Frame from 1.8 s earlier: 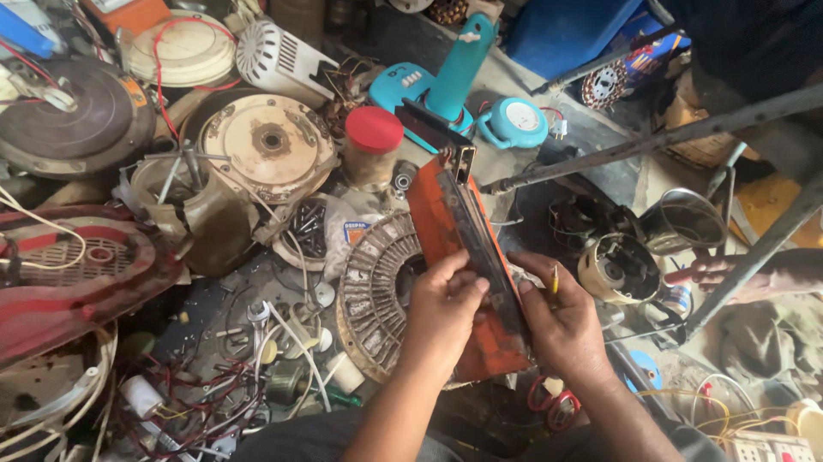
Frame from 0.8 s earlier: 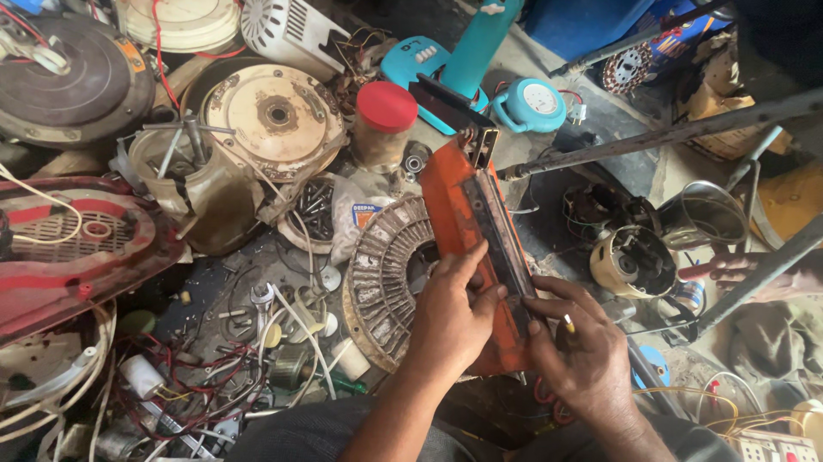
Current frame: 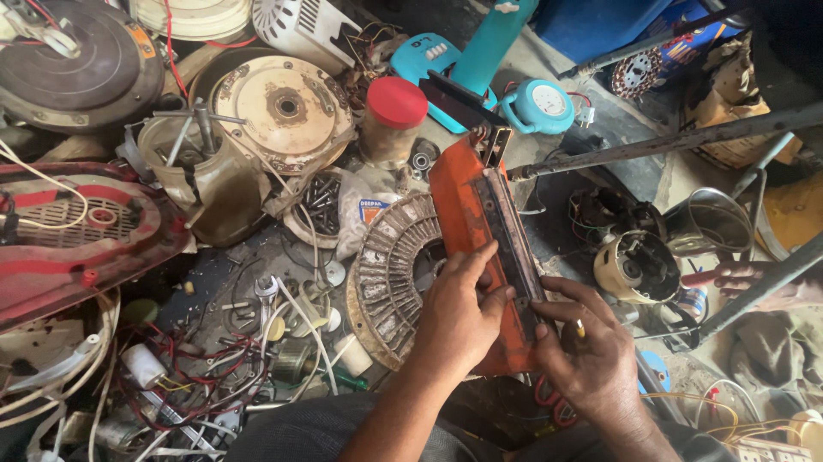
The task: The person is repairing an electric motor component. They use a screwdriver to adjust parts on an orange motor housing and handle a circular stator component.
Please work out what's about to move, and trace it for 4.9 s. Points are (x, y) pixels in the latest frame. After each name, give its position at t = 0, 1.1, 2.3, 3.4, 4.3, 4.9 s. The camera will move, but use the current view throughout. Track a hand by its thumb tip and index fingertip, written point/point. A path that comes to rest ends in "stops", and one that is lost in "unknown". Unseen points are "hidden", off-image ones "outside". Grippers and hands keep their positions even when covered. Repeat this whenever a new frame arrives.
left hand: (508, 293)/(492, 244) (279, 259)/(280, 262) (521, 309)/(516, 303) (526, 307)/(518, 301) (490, 279)/(493, 252) (503, 285)/(506, 238)

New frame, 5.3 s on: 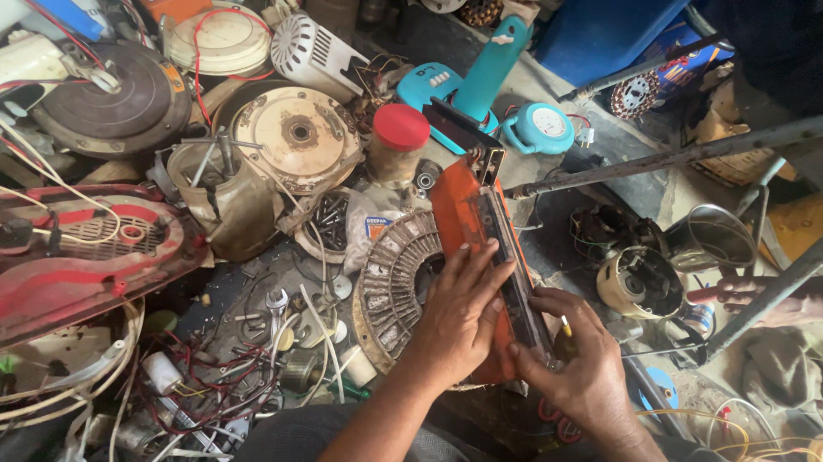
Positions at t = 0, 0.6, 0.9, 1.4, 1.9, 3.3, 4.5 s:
orange heat sealer housing with black arm: (486, 263) (500, 261) (501, 263) (500, 258) (501, 261) (506, 251) (501, 251)
yellow screwdriver: (566, 329) (594, 280) (589, 239) (510, 275) (500, 281) hidden hidden
left hand: (498, 302)/(509, 260) (515, 323)/(508, 259) (518, 324)/(505, 258) (524, 330)/(504, 256) (524, 332)/(503, 257) (523, 337)/(506, 258) (518, 340)/(505, 261)
right hand: (517, 346)/(537, 297) (619, 304)/(612, 267) (587, 254)/(588, 185) (509, 290)/(480, 227) (501, 302)/(466, 244) (506, 328)/(467, 279) (505, 371)/(455, 292)

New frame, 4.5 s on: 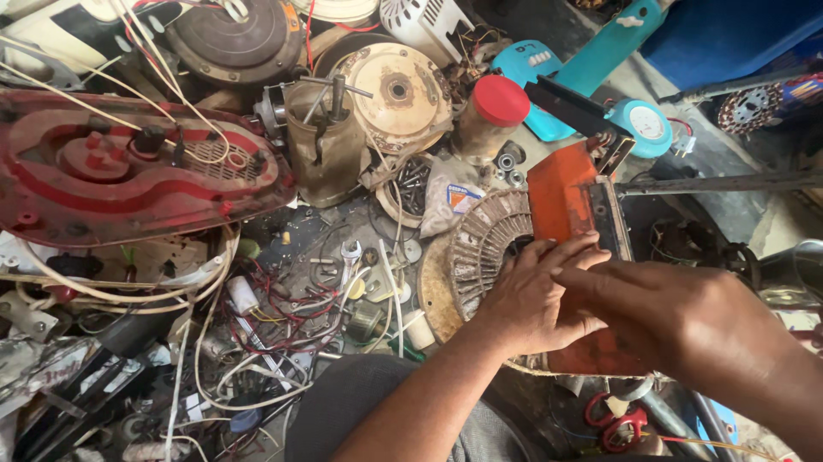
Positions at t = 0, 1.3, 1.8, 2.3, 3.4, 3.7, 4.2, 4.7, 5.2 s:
orange heat sealer housing with black arm: (583, 246) (587, 263) (587, 263) (571, 257) (573, 266) (578, 267) (600, 270) (608, 275) (608, 278)
yellow screwdriver: hidden hidden hidden (704, 397) (717, 304) (729, 235) (651, 236) (658, 244) (656, 241)
left hand: (602, 333)/(604, 252) (310, 218)/(301, 217) (357, 232)/(359, 225) (590, 195)/(586, 189) (594, 202)/(592, 196) (590, 196)/(588, 188) (577, 184)/(577, 175) (592, 191)/(592, 179) (596, 209)/(597, 195)

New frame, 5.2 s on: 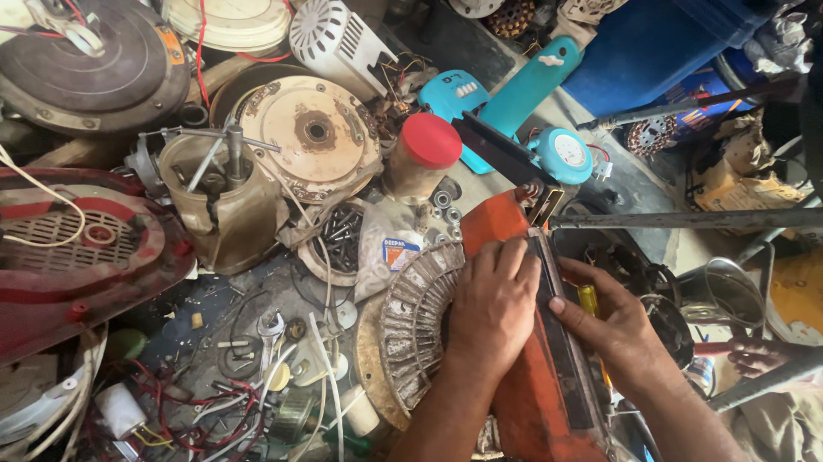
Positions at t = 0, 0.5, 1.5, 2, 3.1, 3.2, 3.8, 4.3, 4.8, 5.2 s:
orange heat sealer housing with black arm: (540, 327) (537, 325) (539, 326) (538, 330) (534, 324) (535, 324) (539, 325) (527, 326) (526, 314) (524, 310)
yellow screwdriver: (590, 308) (611, 326) (581, 252) (558, 253) (555, 243) (553, 245) (568, 249) (551, 257) (535, 264) (553, 256)
right hand: (554, 305)/(557, 267) (617, 279)/(599, 261) (576, 244)/(597, 219) (549, 263)/(558, 210) (552, 258)/(547, 204) (550, 258)/(542, 206) (551, 259)/(557, 212) (534, 281)/(522, 247) (541, 272)/(528, 250) (544, 266)/(535, 221)

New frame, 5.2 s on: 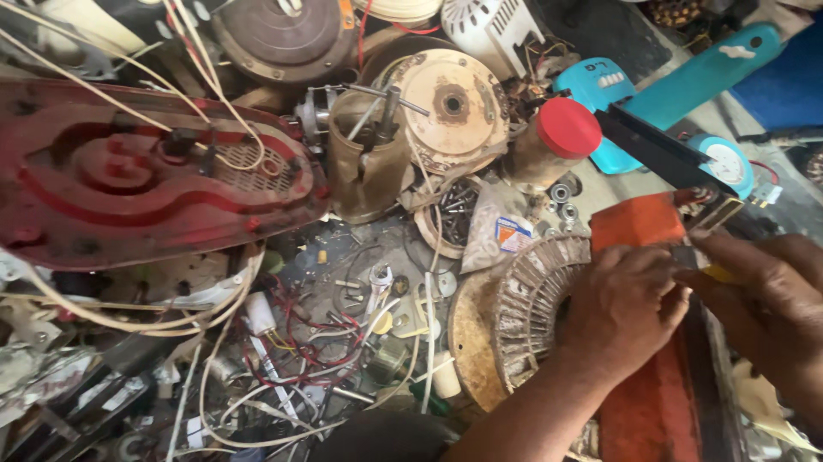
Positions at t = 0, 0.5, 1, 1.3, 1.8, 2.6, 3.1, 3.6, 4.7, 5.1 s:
orange heat sealer housing with black arm: (658, 327) (658, 325) (654, 322) (655, 323) (659, 321) (654, 322) (662, 338) (662, 338) (744, 383) (756, 370)
yellow screwdriver: (718, 275) (722, 275) (700, 265) (701, 263) (684, 259) (729, 290) (763, 313) hidden outside outside
left hand: (685, 292)/(671, 279) (692, 295)/(680, 277) (690, 293)/(679, 278) (694, 292)/(683, 277) (689, 296)/(677, 280) (682, 299)/(674, 276) (608, 291)/(606, 279) (371, 249)/(366, 243) outside/(736, 440) (641, 425)/(647, 350)
right hand: (700, 284)/(705, 232) (696, 283)/(704, 230) (691, 272)/(683, 221) (694, 271)/(688, 219) (681, 269)/(662, 218) (677, 275)/(648, 221) (681, 282)/(674, 227) (787, 433)/(811, 413) outside/(685, 456) (621, 443)/(617, 434)

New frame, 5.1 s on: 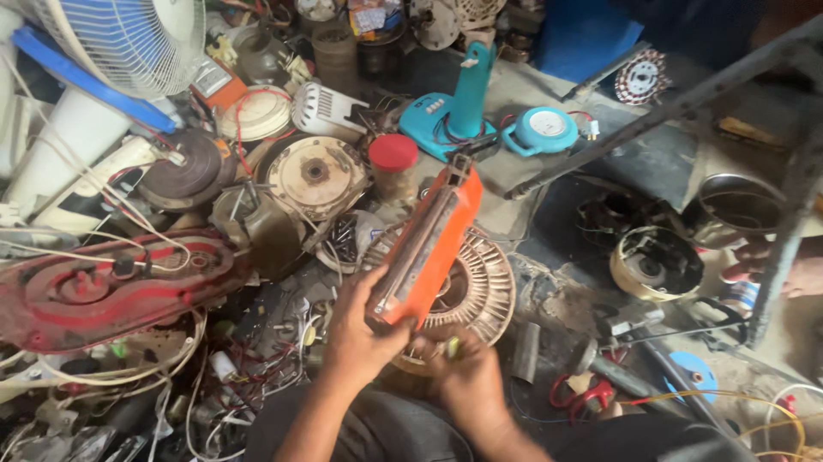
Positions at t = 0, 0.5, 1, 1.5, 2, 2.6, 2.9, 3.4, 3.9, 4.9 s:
orange heat sealer housing with black arm: (427, 246) (424, 235) (418, 235) (415, 236) (407, 238) (399, 243) (397, 243) (396, 242) (391, 243) (383, 245)
yellow screwdriver: (451, 348) (448, 285) (432, 284) (424, 272) (477, 259) (463, 284) (458, 290) (452, 289) (445, 288) (424, 286)
left hand: (408, 318)/(380, 266) (407, 316)/(381, 263) (403, 316)/(376, 263) (401, 313)/(374, 266) (395, 288)/(374, 263) (381, 314)/(364, 273) (379, 318)/(357, 277) (378, 309)/(360, 281) (375, 310)/(357, 283) (372, 311)/(354, 286)
right hand: (419, 340)/(422, 337) (422, 281)/(423, 269) (413, 286)/(414, 272) (403, 272)/(415, 278) (488, 272)/(481, 254) (462, 294)/(449, 267) (454, 302)/(439, 276) (449, 301)/(432, 276) (443, 299)/(427, 276) (432, 298)/(423, 281)

